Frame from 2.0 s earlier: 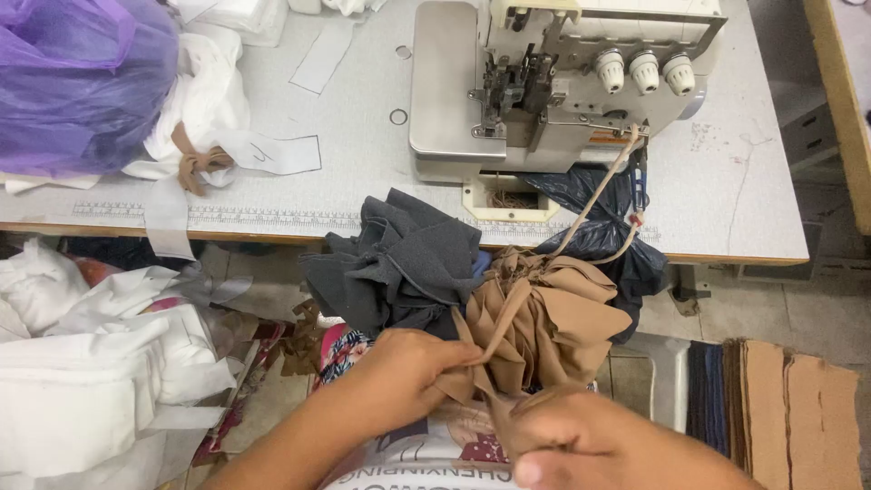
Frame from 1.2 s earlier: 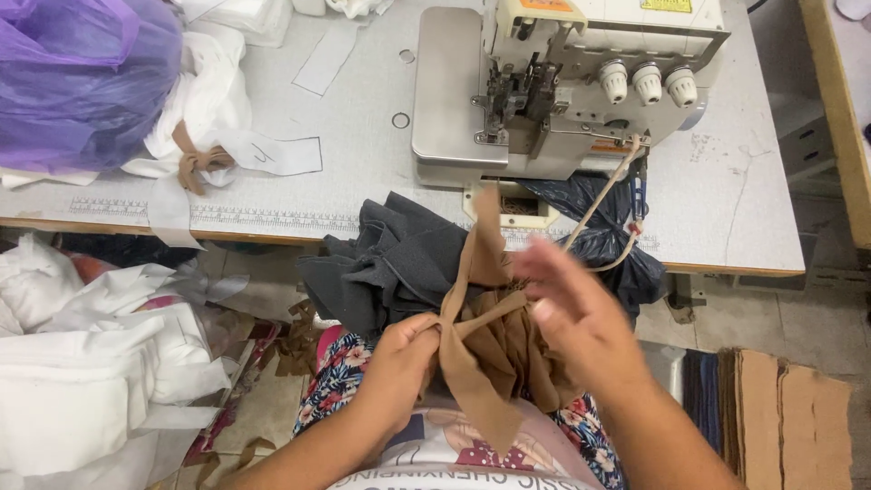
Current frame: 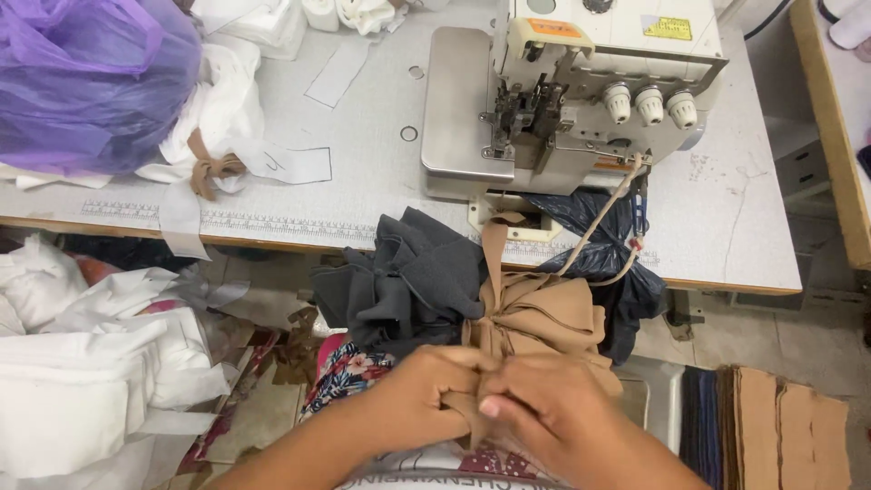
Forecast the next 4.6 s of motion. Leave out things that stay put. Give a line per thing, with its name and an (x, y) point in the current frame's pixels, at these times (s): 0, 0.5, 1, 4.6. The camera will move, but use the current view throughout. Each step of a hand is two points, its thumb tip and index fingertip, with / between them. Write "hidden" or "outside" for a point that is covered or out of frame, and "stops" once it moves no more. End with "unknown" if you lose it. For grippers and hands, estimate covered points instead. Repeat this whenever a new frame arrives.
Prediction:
tied bundle of tan, grey and blue fabric: (470, 306) (461, 303) (478, 302) outside
left hand: (466, 404)/(459, 416) (448, 349)/(402, 389) (495, 336)/(472, 343) outside
right hand: (489, 391)/(494, 395) (476, 324)/(468, 316) (496, 324)/(515, 332) unknown

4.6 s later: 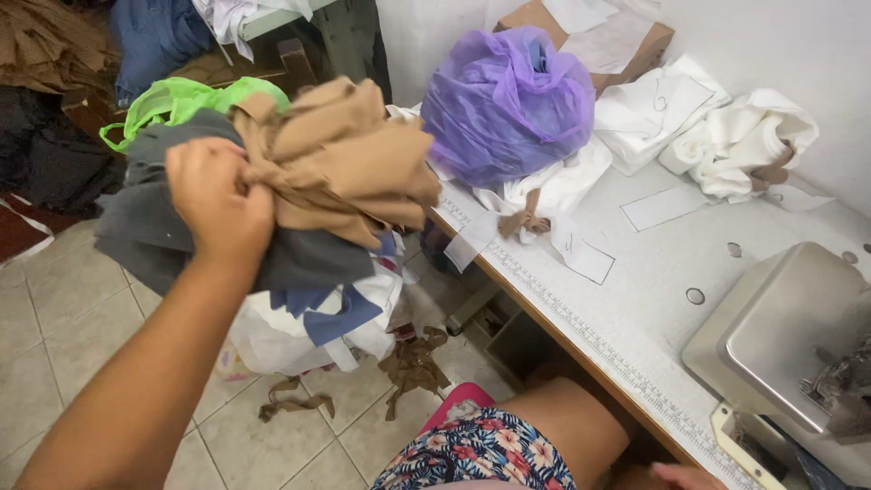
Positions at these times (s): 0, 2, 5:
tied bundle of tan, grey and blue fabric: (269, 184) (468, 273) (486, 125)
stack of brown fabric rectangles: hidden (572, 33) (656, 36)
left hand: (253, 185)/(243, 187) (304, 381)/(302, 381) (598, 102)/(618, 55)

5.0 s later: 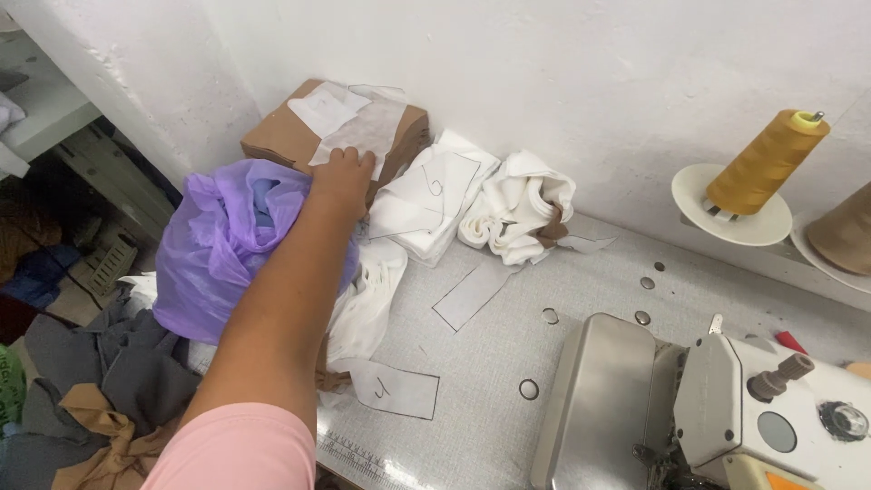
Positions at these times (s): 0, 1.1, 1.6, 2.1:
stack of brown fabric rectangles: (388, 140) (390, 142) (385, 127) (458, 153)
left hand: (366, 209)/(368, 159) (360, 188)/(372, 165) (353, 126)/(362, 108) (433, 73)/(428, 71)

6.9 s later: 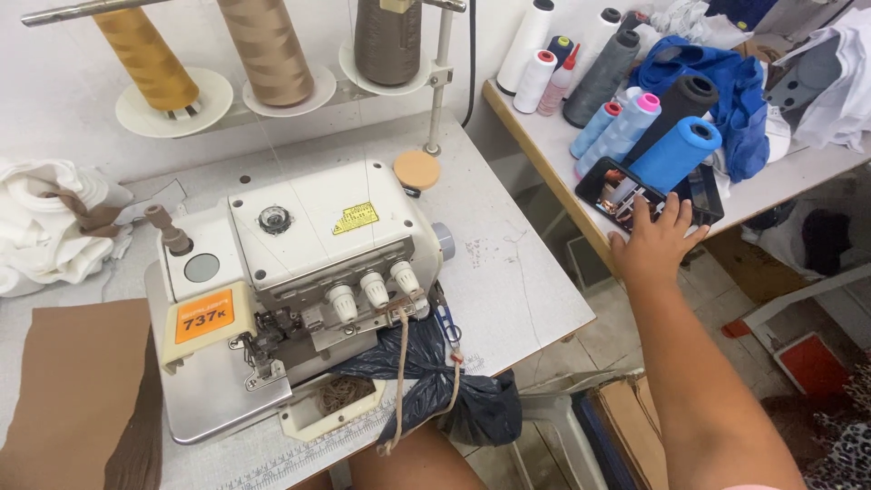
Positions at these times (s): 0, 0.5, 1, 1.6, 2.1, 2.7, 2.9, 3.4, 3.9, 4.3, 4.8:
brown fabric piece: hidden hidden hidden (54, 431) (75, 416) outside outside outside outside outside outside
right hand: (617, 236)/(640, 199) (614, 237)/(644, 198) (458, 488)/(459, 468) outside outside outside outside outside outside outside outside

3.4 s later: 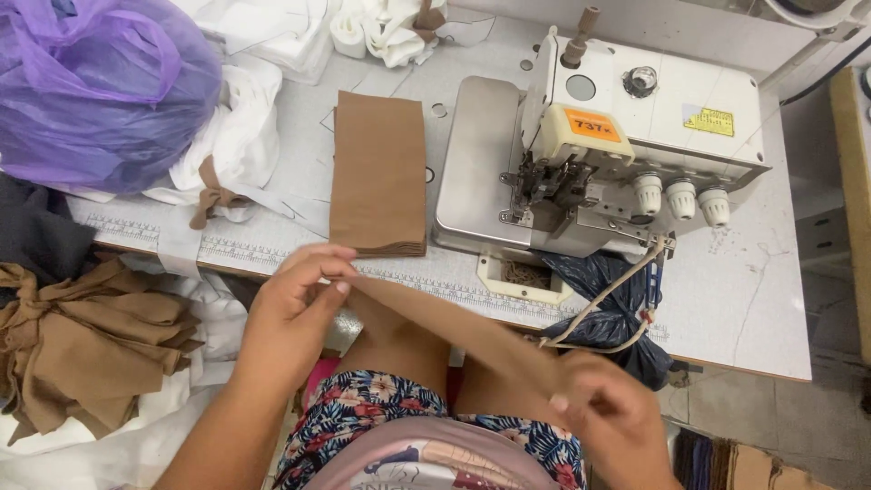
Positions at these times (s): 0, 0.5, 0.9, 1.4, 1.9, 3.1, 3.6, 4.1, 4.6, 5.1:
stack of brown fabric rectangles: (378, 173) (378, 173) (378, 173) (378, 173) (378, 173) (376, 179) (454, 291) (450, 288) (461, 280) (461, 280)
brown fabric piece: (449, 333) (444, 404) (475, 403) (476, 374) (470, 383) (358, 298) (344, 336) (368, 348) (421, 416) (448, 374)
left hand: (341, 285)/(360, 283) (439, 366)/(446, 387) (445, 407)/(458, 409) (422, 424)/(445, 327) (452, 377)/(448, 362) (355, 297)/(353, 294) (359, 315)/(358, 312) (371, 321)/(372, 318) (436, 394)/(444, 385) (435, 368)/(428, 363)
right hand: (559, 401)/(549, 386) (473, 407)/(457, 401) (498, 404)/(483, 399) (491, 404)/(486, 396) (493, 393)/(490, 383) (383, 238)/(401, 251) (516, 301)/(530, 282) (473, 320)/(493, 272) (427, 433)/(432, 350) (451, 402)/(456, 359)

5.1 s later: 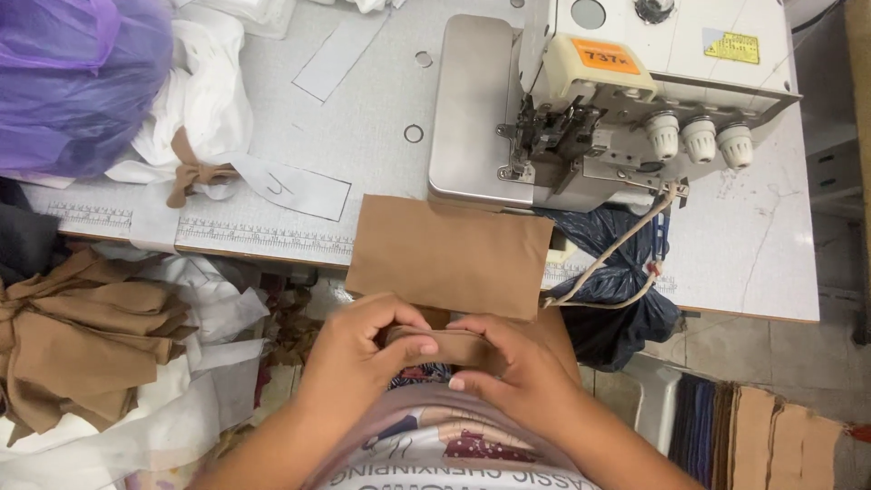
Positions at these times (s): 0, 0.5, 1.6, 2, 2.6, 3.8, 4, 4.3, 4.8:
brown fabric piece: (446, 348) (464, 335) (462, 339) (447, 264) (466, 212) (470, 125) (471, 95) (466, 89) (462, 95)
left hand: (433, 344)/(424, 339) (423, 334)/(416, 313) (415, 335)/(410, 334) (441, 190)/(447, 187) (501, 218)/(505, 182) (507, 118)/(509, 92) (496, 90)/(499, 70) (456, 91)/(455, 57) (374, 251)/(372, 227)
right hand: (452, 376)/(454, 332) (504, 347)/(500, 347) (514, 332)/(507, 329) (482, 319)/(478, 313) (512, 270)/(498, 267) (523, 206)/(526, 194) (540, 237)/(553, 222) (526, 260)/(548, 263) (529, 277)/(522, 284)

